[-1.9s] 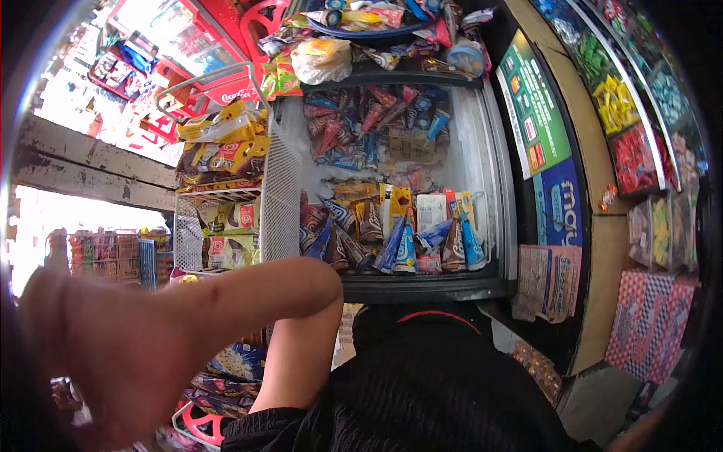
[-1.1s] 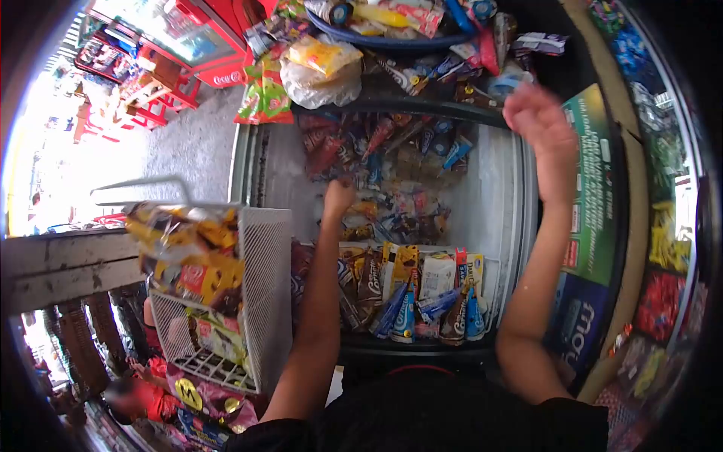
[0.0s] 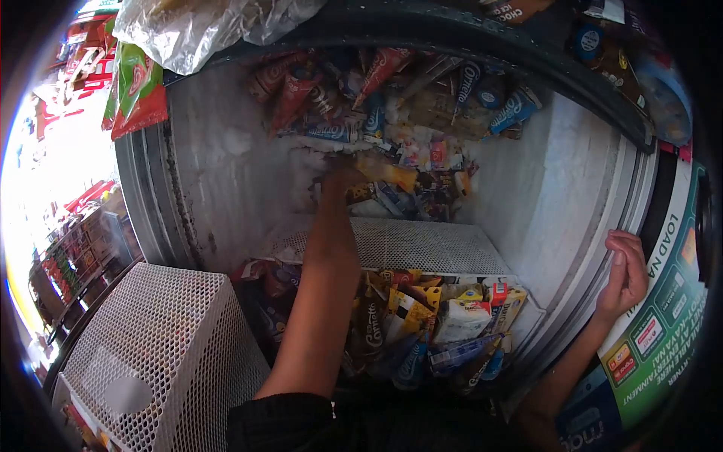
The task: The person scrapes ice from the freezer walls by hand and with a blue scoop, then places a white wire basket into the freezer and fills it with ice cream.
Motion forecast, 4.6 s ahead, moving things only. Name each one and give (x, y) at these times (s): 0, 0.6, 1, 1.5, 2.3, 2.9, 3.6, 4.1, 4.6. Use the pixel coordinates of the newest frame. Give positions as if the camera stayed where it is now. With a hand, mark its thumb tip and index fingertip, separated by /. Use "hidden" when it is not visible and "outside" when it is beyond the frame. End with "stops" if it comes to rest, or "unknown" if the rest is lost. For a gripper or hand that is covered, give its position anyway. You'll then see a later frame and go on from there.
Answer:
yellow ice cream packet: (387, 174) (395, 175) (411, 180) (402, 178) (402, 178) (402, 178) (402, 178) hidden hidden
left hand: (362, 177)/(348, 157) (335, 147)/(313, 140) (392, 190)/(382, 173) (356, 148)/(344, 142) (329, 135)/(328, 135) (308, 134)/(318, 129) (410, 207)/(407, 172) (430, 319)/(437, 292) (386, 370)/(390, 361)
right hand: (620, 251)/(614, 238) (625, 255)/(617, 243) (627, 254)/(617, 244) (632, 257)/(621, 246) (636, 256)/(624, 248) (639, 256)/(626, 251) unknown

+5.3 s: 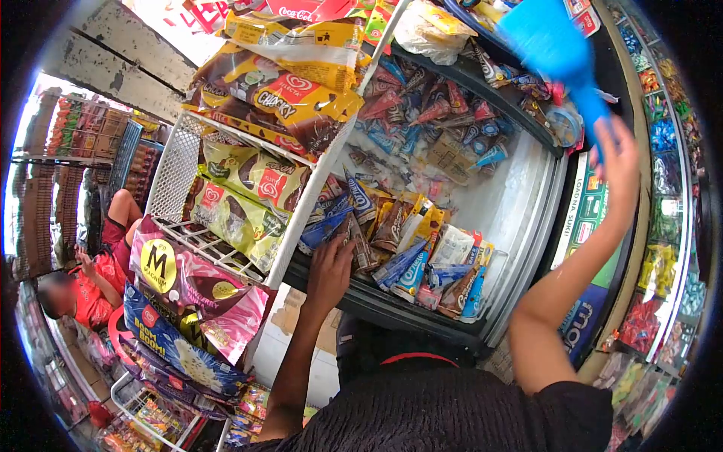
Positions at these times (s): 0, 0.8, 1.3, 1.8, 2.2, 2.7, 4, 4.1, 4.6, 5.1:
blue plastic scoop: (556, 54) (378, 139) (371, 164) (387, 153) (394, 152) (381, 138) (374, 142) (368, 150) (409, 183) (465, 192)
left hand: (349, 258)/(354, 243) (349, 260)/(352, 248) (350, 260)/(354, 249) (353, 260)/(359, 250) (355, 259)/(361, 249) (354, 259)/(360, 248) (356, 261)/(361, 252) (353, 262)/(358, 253) (354, 259)/(359, 250) (358, 264)/(362, 256)
right hand: (596, 116)/(592, 116) (386, 157)/(386, 158) (386, 173)/(387, 173) (412, 158)/(412, 159) (420, 156)/(419, 158) (396, 146)/(394, 148) (400, 152)/(399, 152) (384, 152)/(384, 152) (427, 166)/(425, 166) (490, 201)/(488, 198)

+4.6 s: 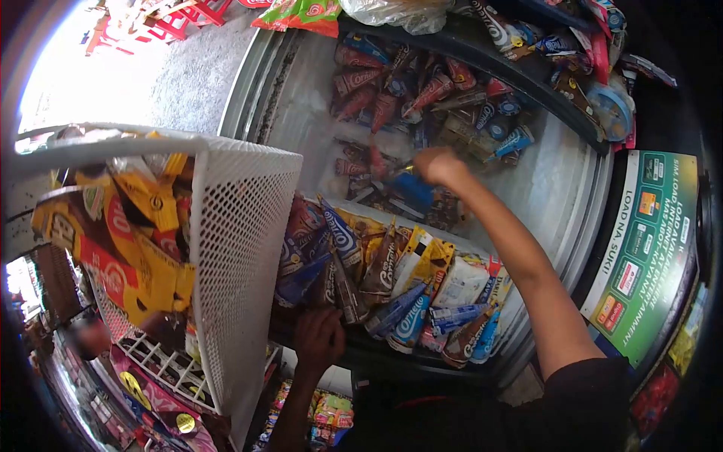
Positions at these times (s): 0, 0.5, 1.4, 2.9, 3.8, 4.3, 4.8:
blue plastic scoop: (411, 189) (480, 203) (408, 334) (400, 331) stops
bunch of assorted ice cream cones: hidden hidden hidden (426, 168) (441, 174) (636, 52) hidden
left hand: (335, 321)/(338, 312) (338, 328)/(341, 323) (352, 341)/(355, 325) (396, 179)/(395, 168) (413, 188)/(406, 173) (613, 13)/(593, 18) (535, 50)/(540, 55)
right hand: (428, 171)/(427, 170) (511, 222)/(509, 216) (465, 385)/(469, 371) (440, 187)/(448, 183) (465, 180)/(464, 180) (661, 73)/(634, 58) unknown

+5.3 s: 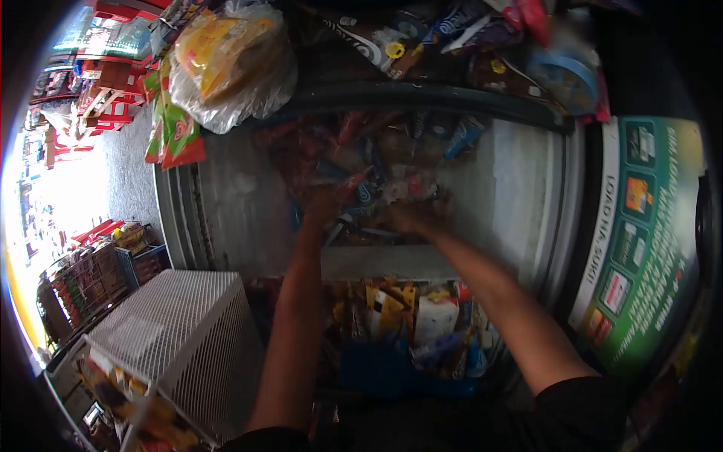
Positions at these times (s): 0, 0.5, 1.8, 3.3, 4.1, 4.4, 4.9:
bunch of red and blue ice cream cones: (361, 186) (357, 183) (362, 216) (385, 202) stops
left hand: (347, 203)/(334, 194) (356, 192)/(342, 179) (353, 218)/(356, 217) (378, 209)/(381, 199) (371, 191)/(385, 199) (372, 193)/(385, 201) (375, 201)/(386, 200)
right hand: (384, 229)/(384, 218) (358, 197)/(369, 187) (382, 236)/(376, 222) (393, 204)/(393, 204) (384, 217)/(386, 206) (385, 209)/(382, 210) (386, 206)/(383, 211)

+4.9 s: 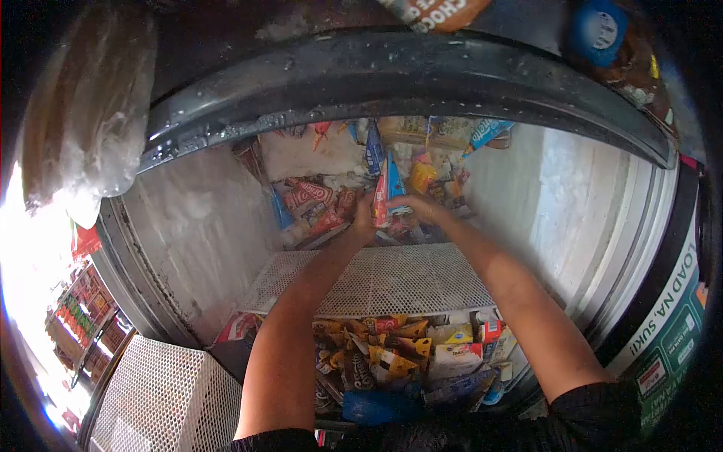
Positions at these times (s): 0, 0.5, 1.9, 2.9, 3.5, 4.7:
bunch of red and blue ice cream cones: (387, 192) (399, 209) hidden hidden hidden hidden
left hand: (374, 191)/(388, 188) (379, 194)/(401, 196) unknown
right hand: (389, 203)/(385, 205) (402, 219)/(395, 217) unknown

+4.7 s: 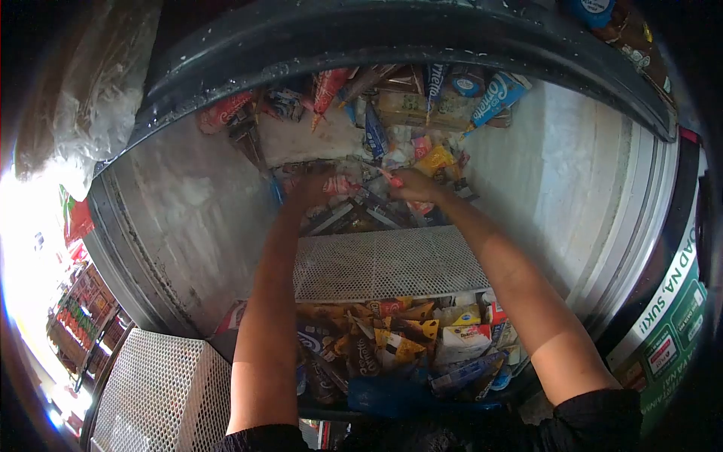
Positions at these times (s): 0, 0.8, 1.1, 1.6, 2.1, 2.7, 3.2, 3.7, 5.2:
pink ice cream cone: (338, 184) (375, 168) (393, 179) hidden hidden hidden hidden hidden hidden
red ice cream cone: (404, 190) (424, 198) (527, 264) hidden hidden hidden hidden hidden hidden
small white ice chunk: hidden hidden hidden hidden hidden (344, 316) (349, 280) hidden hidden
left hand: (332, 196)/(338, 171) (361, 205)/(370, 159) (426, 307)/(428, 212) unknown
right hand: (393, 194)/(396, 183) (430, 218)/(425, 195) (513, 286)/(507, 250) unknown

